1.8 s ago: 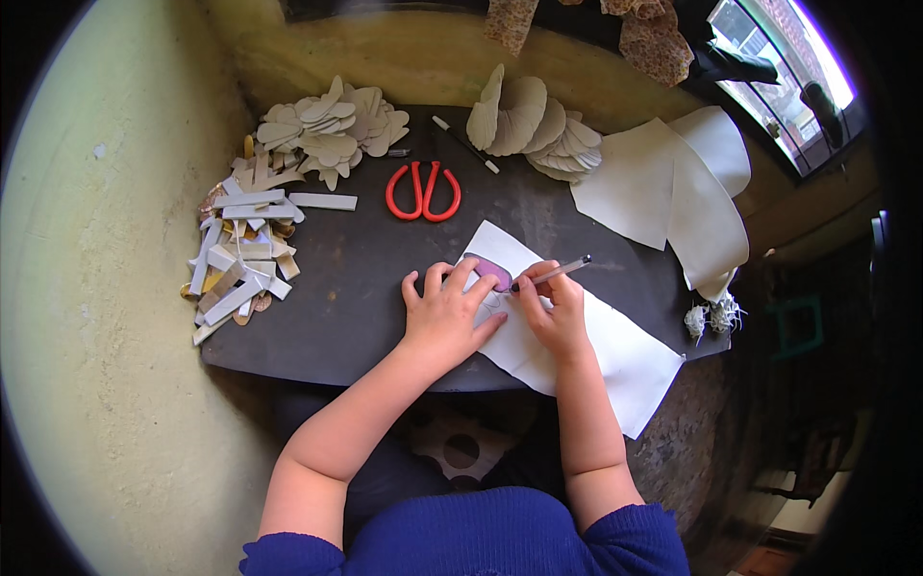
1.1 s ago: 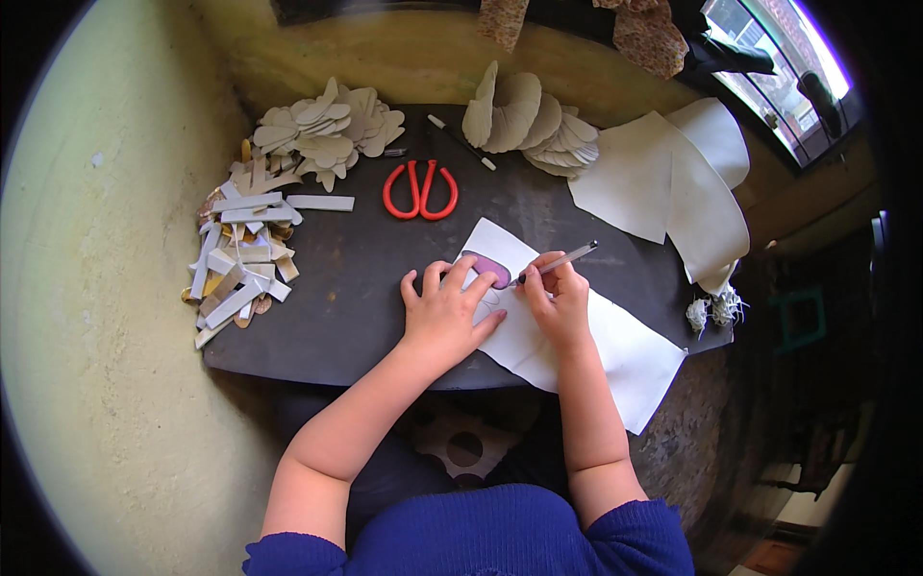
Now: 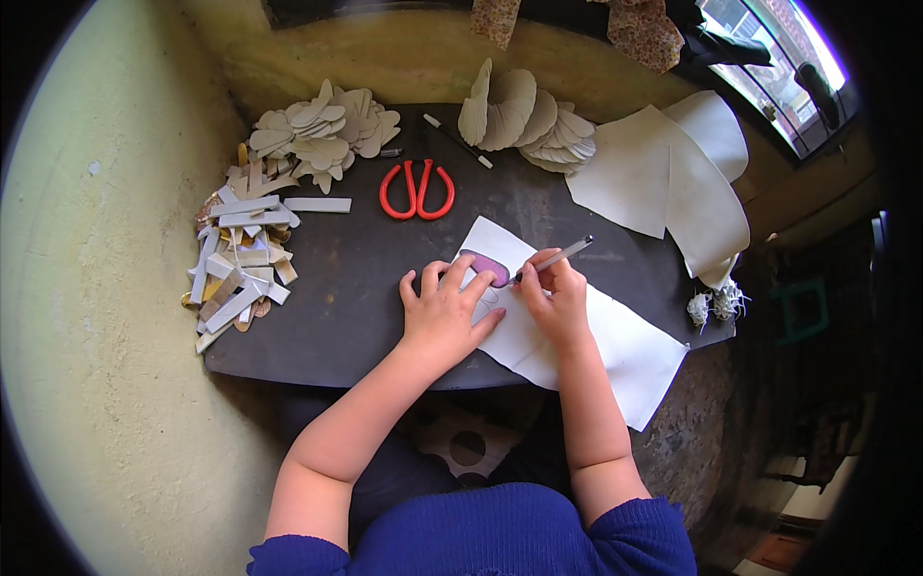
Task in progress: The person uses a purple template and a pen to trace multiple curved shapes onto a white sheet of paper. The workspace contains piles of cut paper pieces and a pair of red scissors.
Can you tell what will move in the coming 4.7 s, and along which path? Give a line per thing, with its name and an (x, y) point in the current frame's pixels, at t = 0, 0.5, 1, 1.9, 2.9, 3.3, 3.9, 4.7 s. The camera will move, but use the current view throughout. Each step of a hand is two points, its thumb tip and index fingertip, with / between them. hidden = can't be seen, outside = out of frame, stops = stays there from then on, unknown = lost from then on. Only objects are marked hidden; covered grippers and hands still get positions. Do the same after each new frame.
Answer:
clear ballpoint pen with black ends: (555, 259) (555, 260) (549, 267) (548, 266) (537, 277) (529, 284) (528, 296) (535, 288)
right hand: (525, 268)/(529, 265) (527, 263)/(532, 262) (518, 276)/(525, 275) (520, 273)/(527, 272) (509, 284)/(514, 278) (503, 289)/(505, 277) (504, 298)/(501, 281) (508, 291)/(509, 281)

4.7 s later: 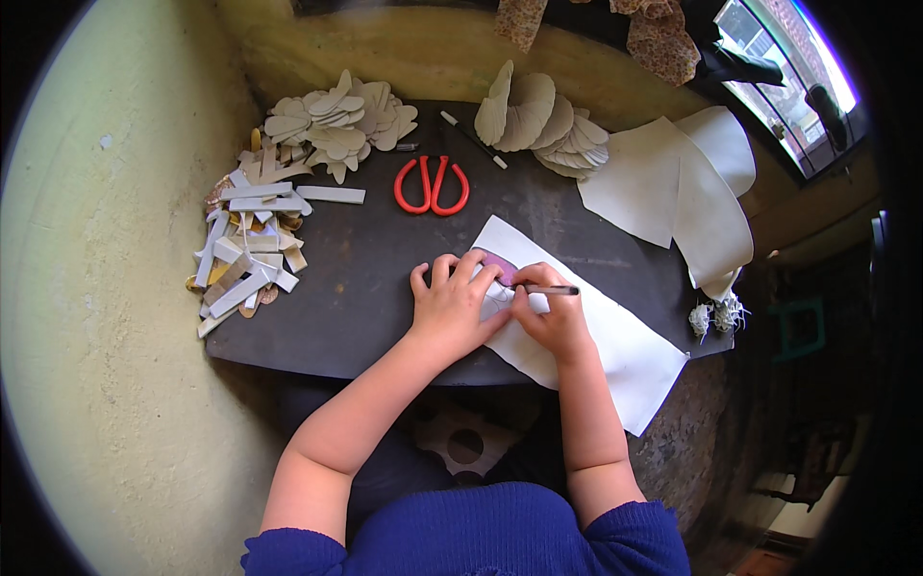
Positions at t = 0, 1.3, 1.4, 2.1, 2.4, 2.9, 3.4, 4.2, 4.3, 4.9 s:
clear ballpoint pen with black ends: (544, 289) (528, 289) (528, 289) (527, 296) (532, 288) (550, 265) (556, 254) (532, 276) (532, 276) (521, 299)
right hand: (517, 291)/(519, 281) (510, 292)/(514, 281) (510, 292)/(514, 281) (505, 292)/(506, 281) (509, 291)/(514, 283) (520, 282)/(528, 272) (525, 269)/(535, 263) (509, 284)/(512, 276) (508, 284)/(510, 276) (503, 296)/(499, 281)

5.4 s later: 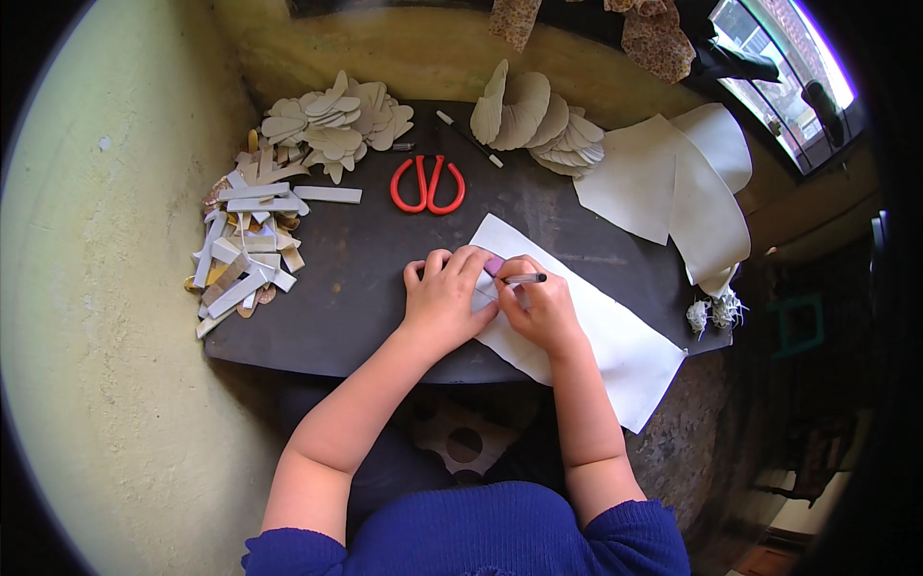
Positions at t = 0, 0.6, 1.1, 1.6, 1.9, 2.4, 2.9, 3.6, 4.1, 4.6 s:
clear ballpoint pen with black ends: (521, 279) (555, 235) (504, 216) (478, 213) (470, 218) (481, 220) (480, 228) (485, 231) (488, 230) (494, 228)
left hand: (491, 307)/(488, 259) (511, 313)/(500, 277) (525, 323)/(508, 278) stops
right hand: (501, 287)/(504, 278) (523, 260)/(529, 244) (494, 249)/(494, 234) (484, 250)/(480, 240) (478, 248)/(474, 238) (484, 254)/(480, 244) (481, 255)/(477, 245) (487, 251)/(480, 242) stops

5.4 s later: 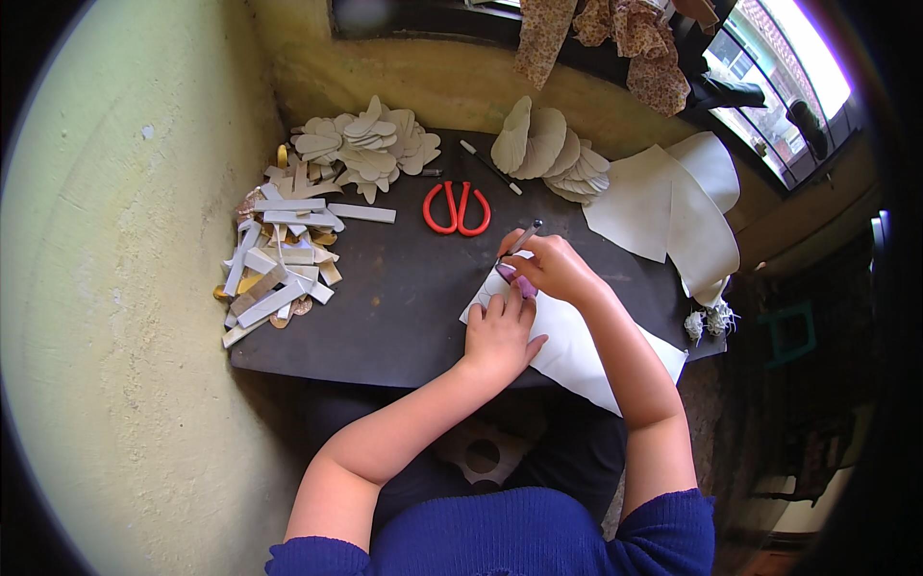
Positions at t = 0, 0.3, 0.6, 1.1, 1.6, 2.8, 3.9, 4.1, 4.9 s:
purple template: (518, 281) (518, 282) (519, 285) (516, 279) (511, 285) (527, 243) (515, 264) stops
clear ballpoint pen with black ends: (519, 242) (518, 243) (518, 249) (574, 235) (564, 250) (562, 249) (543, 266) stops
left hand: (539, 337)/(527, 297) (538, 337)/(527, 296) (539, 338)/(526, 297) (531, 328)/(525, 300) (515, 319)/(514, 296) (525, 243)/(519, 241) (495, 253)/(495, 245) stops
right hand: (512, 262)/(505, 252) (511, 266)/(506, 256) (512, 273)/(509, 263) (550, 243)/(545, 236) (548, 238)/(544, 231) (537, 245)/(537, 231) (523, 279)/(526, 253) stops

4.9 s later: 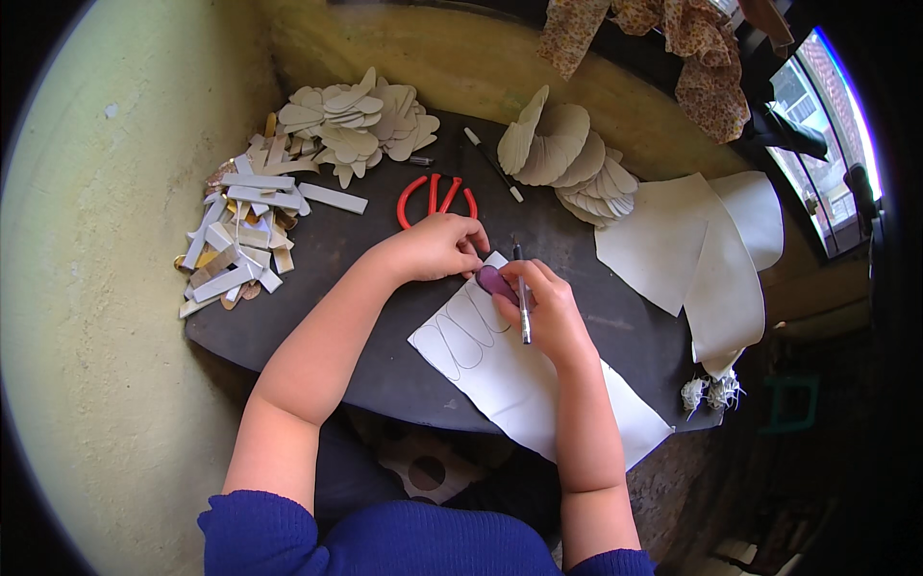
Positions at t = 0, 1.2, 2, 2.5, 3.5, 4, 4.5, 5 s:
clear ballpoint pen with black ends: (522, 294) (523, 295) (539, 299) (529, 305) (528, 304) (527, 304) (564, 271) (553, 260)
left hand: (475, 264)/(480, 254) (478, 278)/(489, 263) (479, 288)/(488, 273) (479, 288)/(487, 272) unknown
right hand: (499, 301)/(505, 276) (500, 301)/(506, 276) (521, 284)/(516, 274) (515, 299)/(510, 282) (515, 297)/(509, 280) (514, 296)/(510, 281) (531, 265)/(531, 253) (519, 262)/(522, 258)

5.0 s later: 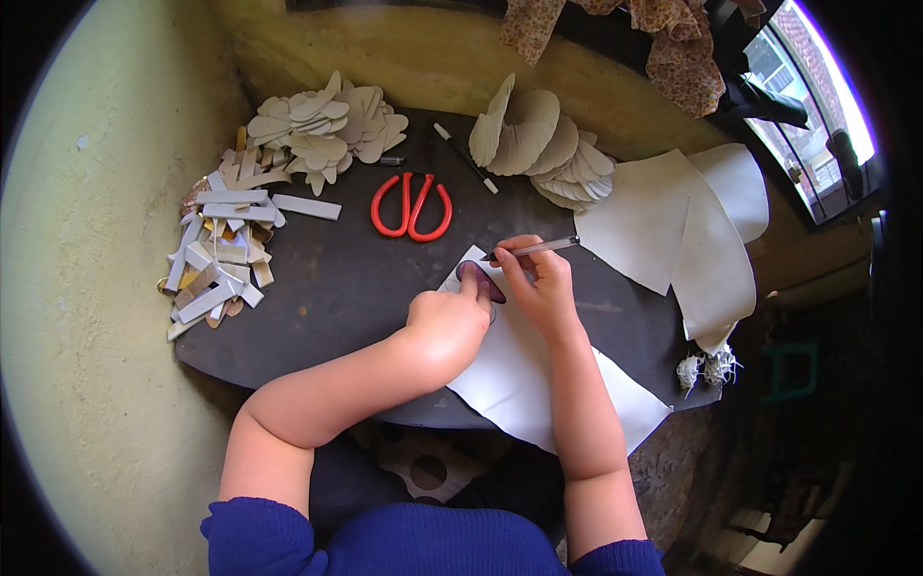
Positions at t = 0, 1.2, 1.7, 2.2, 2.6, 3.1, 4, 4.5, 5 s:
left hand: (463, 325)/(475, 282) (467, 316)/(476, 281) (467, 319)/(475, 285) (483, 294)/(477, 288) stops
right hand: (499, 254)/(501, 250) (498, 263)/(502, 258) (502, 266)/(506, 260) (506, 269)/(509, 256) (503, 270)/(507, 256) (505, 272)/(509, 264) stops

